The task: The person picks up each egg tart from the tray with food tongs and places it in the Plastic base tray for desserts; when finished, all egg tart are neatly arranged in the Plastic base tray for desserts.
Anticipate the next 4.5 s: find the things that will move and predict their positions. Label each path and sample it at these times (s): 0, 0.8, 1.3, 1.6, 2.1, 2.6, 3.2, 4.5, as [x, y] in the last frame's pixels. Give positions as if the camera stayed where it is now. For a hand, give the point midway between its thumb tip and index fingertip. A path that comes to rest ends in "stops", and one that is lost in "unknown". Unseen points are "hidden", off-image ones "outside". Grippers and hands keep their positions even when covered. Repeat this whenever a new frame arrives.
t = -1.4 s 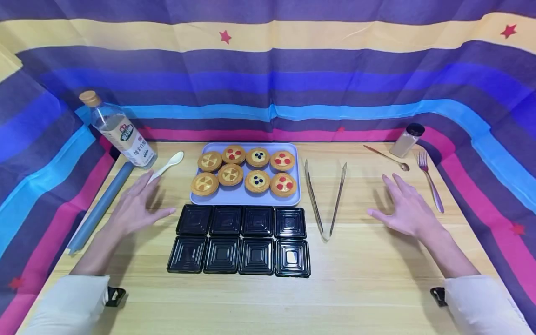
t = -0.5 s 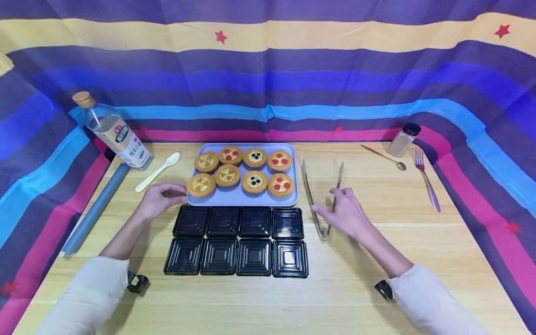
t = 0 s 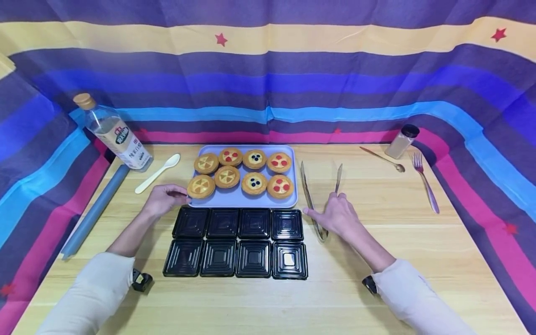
metal food tongs: [322, 200] [327, 192] [330, 182] [323, 181] [321, 182] [316, 189] [312, 191] [321, 196]
right hand: [319, 209] [327, 202] [335, 188] [334, 187] [336, 189] [331, 194] [325, 195] [337, 199]

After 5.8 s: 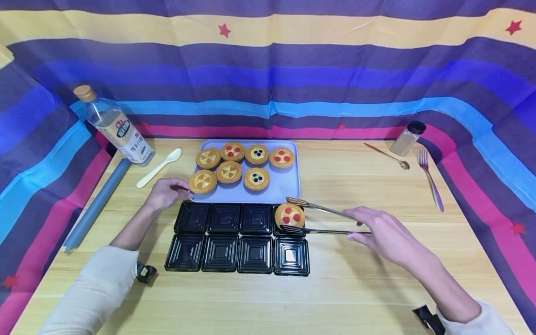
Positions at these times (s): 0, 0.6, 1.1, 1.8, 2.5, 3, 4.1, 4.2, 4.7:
metal food tongs: [329, 221] [329, 220] [319, 210] [296, 187] [287, 185] [287, 184] [292, 194] [292, 196] [293, 212]
egg tart with blueberries: [256, 179] [256, 179] [256, 179] [256, 179] [257, 178] [257, 179] [257, 190] [257, 192] [255, 207]
right hand: [346, 226] [346, 225] [335, 214] [310, 191] [300, 190] [300, 189] [307, 199] [308, 201] [309, 216]

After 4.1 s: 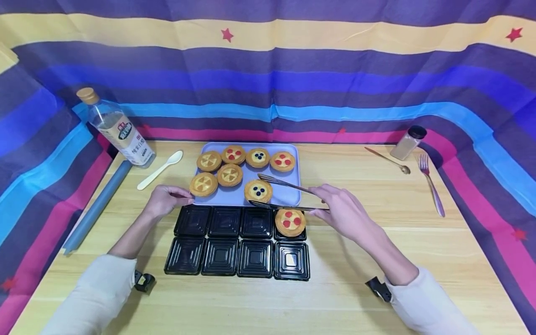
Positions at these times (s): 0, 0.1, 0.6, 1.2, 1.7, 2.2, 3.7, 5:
metal food tongs: [293, 197] [293, 199] [294, 215] [291, 222] [291, 221] [286, 210] [254, 182] [257, 189]
egg tart with blueberries: [258, 193] [258, 195] [256, 211] [256, 219] stops
right hand: [308, 203] [309, 205] [310, 220] [308, 226] [308, 225] [298, 214] [270, 188] [276, 195]

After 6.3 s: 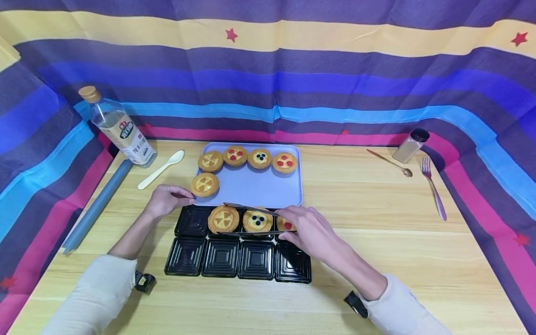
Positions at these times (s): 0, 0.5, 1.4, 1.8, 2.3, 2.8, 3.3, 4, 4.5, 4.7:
metal food tongs: [255, 221] [255, 222] [253, 216] [250, 201] [239, 189] [231, 188] [232, 188] [240, 188] [241, 194] [238, 200]
egg tart with yellow fruit: [204, 185] [204, 185] [204, 185] [204, 185] [204, 185] [204, 185] [205, 186] [215, 185] [212, 191] [208, 198]
left hand: [188, 200] [188, 201] [188, 200] [188, 200] [188, 201] [188, 201] [188, 201] [187, 194] [190, 183] [191, 181]
right hand: [276, 226] [277, 227] [272, 219] [264, 205] [253, 194] [244, 193] [243, 193] [255, 192] [259, 199] [257, 204]

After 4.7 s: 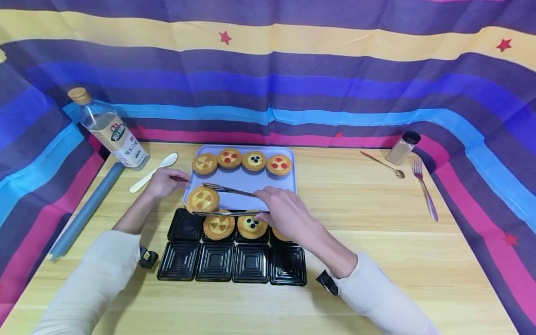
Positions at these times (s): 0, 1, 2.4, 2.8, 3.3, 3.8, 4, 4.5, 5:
metal food tongs: [233, 203] [210, 223] [224, 218] [259, 196] [296, 174] [306, 171] stops
egg tart with yellow fruit: [203, 201] [182, 223] stops
right hand: [252, 207] [230, 227] [241, 221] [274, 201] [310, 180] [319, 177] [321, 177] stops

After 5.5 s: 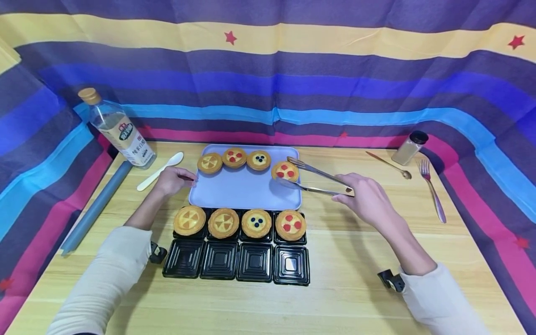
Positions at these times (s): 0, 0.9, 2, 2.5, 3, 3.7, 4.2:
metal food tongs: [318, 181] [332, 216] [342, 267] [341, 269] [341, 268] [324, 236] [298, 196]
egg tart with red berries: [286, 173] [288, 206] [293, 261] stops
right hand: [335, 187] [353, 224] [363, 273] [361, 275] [359, 275] [339, 241] [314, 200]

